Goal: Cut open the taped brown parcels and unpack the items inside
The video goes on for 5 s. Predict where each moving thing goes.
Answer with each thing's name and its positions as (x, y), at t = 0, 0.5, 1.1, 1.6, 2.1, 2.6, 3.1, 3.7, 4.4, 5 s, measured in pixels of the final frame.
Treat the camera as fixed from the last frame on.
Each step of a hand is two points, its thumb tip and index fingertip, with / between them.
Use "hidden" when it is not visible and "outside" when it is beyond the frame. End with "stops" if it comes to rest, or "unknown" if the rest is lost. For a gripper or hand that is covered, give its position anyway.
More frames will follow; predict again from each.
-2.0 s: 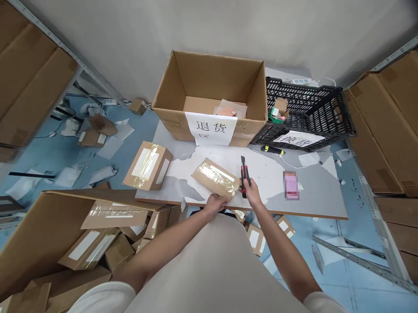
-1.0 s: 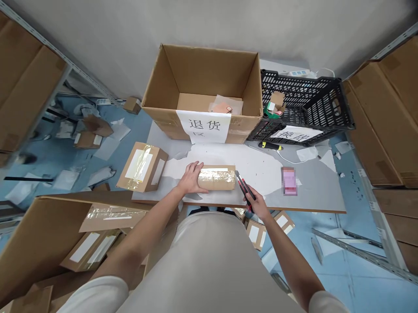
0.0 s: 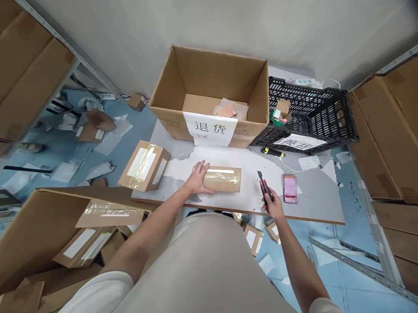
red and black utility knife: (265, 190) (256, 185) (255, 190) (254, 197) stops
left hand: (213, 194)/(210, 164) (198, 186)/(193, 178) (206, 183)/(196, 170) (214, 189)/(218, 187) (209, 190)/(209, 170) (198, 185)/(203, 167) (195, 175)/(203, 170) (212, 188)/(210, 173) (209, 192)/(200, 166) (209, 193)/(200, 165)
right hand: (266, 194)/(265, 189) (257, 190)/(260, 189) (238, 180)/(244, 165) (224, 173)/(222, 169) (229, 161)/(225, 151) (229, 192)/(223, 188) (234, 190)/(223, 187) (234, 181)/(234, 176) (223, 179)/(225, 171) unknown

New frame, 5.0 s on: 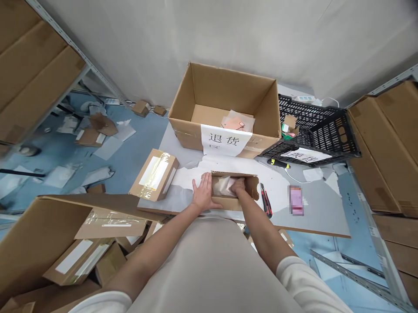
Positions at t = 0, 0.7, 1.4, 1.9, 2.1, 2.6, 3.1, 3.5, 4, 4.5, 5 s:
taped brown parcel with narrow label: (233, 190) (231, 192) (243, 204) stops
white foam wrapping sleeve: (235, 185) (255, 185) (246, 214) (186, 185) (178, 190) (181, 194) stops
small yellow and pink book: hidden (259, 181) (246, 195) (257, 195) (253, 192) (246, 190) (244, 192) (246, 193) (244, 198) (242, 187) (251, 142)
left hand: (221, 204)/(213, 176) (222, 190)/(218, 172) (235, 198)/(236, 190) (175, 184)/(176, 181) (180, 186)/(171, 178) (238, 211)/(241, 202) (227, 202)/(226, 196) (231, 208)/(230, 203) (240, 211)/(241, 206) (230, 202)/(230, 197) (216, 193)/(217, 192)

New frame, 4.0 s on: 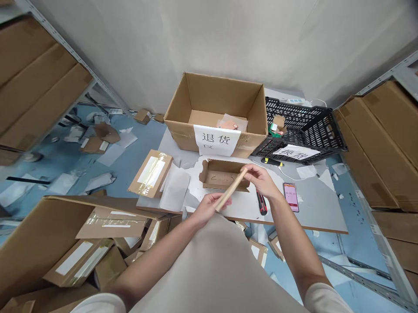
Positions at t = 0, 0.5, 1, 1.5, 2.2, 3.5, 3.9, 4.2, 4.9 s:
taped brown parcel with narrow label: (224, 175) (224, 175) (224, 175) (224, 175) (225, 177) outside hidden hidden hidden
taped brown parcel with wide white labels: (151, 174) (151, 174) (151, 174) (151, 174) (151, 174) (151, 174) (151, 174) (151, 174) (160, 176)
white foam wrapping sleeve: (175, 188) (175, 188) (175, 188) (176, 187) (186, 175) (285, 270) (279, 250) hidden hidden
small yellow and pink book: (232, 189) (231, 179) (237, 138) hidden hidden hidden hidden hidden (233, 130)
left hand: (227, 198)/(229, 196) (218, 192)/(220, 189) (206, 185)/(208, 185) (183, 200)/(184, 188) (199, 182)/(199, 185) (294, 278)/(299, 272) (267, 217)/(269, 208) (184, 198)/(177, 191) (142, 189)/(138, 186)
right hand: (244, 176)/(241, 171) (247, 166)/(244, 161) (253, 132)/(253, 130) unknown

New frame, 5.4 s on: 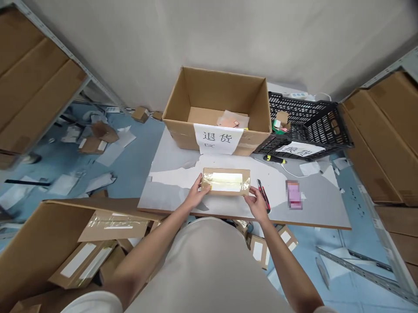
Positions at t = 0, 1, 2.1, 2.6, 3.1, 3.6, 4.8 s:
taped brown parcel with wide white labels: (226, 182) (227, 183) (226, 190) stops
left hand: (208, 187)/(200, 173) (210, 190)/(209, 183) unknown
right hand: (245, 196)/(248, 187) (246, 194)/(246, 185) (244, 209)/(245, 195) (249, 195)/(246, 193) (250, 187)/(244, 189) (245, 201)/(244, 191) (245, 205)/(245, 193)

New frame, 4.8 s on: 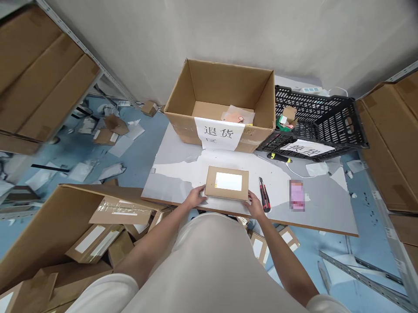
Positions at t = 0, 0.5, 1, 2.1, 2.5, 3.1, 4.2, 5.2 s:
red and black utility knife: (265, 195) (265, 195) (265, 195) (265, 195) (264, 192) (223, 181) (267, 188) (265, 193)
left hand: (206, 198)/(207, 186) (210, 181)/(207, 187) (218, 191)/(220, 183) (219, 192)/(221, 185) (218, 193)/(224, 188) (217, 194)/(223, 190) (217, 192)/(224, 188) (226, 194)/(227, 169)
right hand: (244, 201)/(245, 190) (249, 185)/(248, 191) (248, 184)/(245, 187) (269, 197)/(272, 193) (264, 198)/(266, 194) (229, 187)/(222, 178) (281, 193)/(263, 185) (266, 200)/(264, 191)

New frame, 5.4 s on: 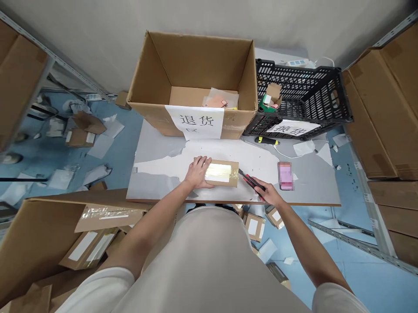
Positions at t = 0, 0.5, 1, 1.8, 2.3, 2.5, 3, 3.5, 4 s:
taped brown parcel with wide white labels: (218, 173) (218, 172) (212, 162) (207, 167) stops
red and black utility knife: (251, 182) (250, 182) (266, 191) (235, 176) (236, 169) (238, 168) (240, 176) stops
left hand: (213, 186)/(212, 159) (213, 186)/(211, 159) (214, 175)/(199, 154) (201, 169)/(192, 156) (191, 178)/(183, 173) (193, 178)/(185, 161) (206, 185)/(199, 158) stops
right hand: (254, 187)/(251, 177) (252, 187)/(249, 179) (264, 194)/(260, 189) (234, 180)/(233, 179) (237, 170)/(234, 170) (238, 171)/(237, 171) (242, 179)/(239, 177) (240, 178)/(238, 178) (241, 176)/(242, 178)

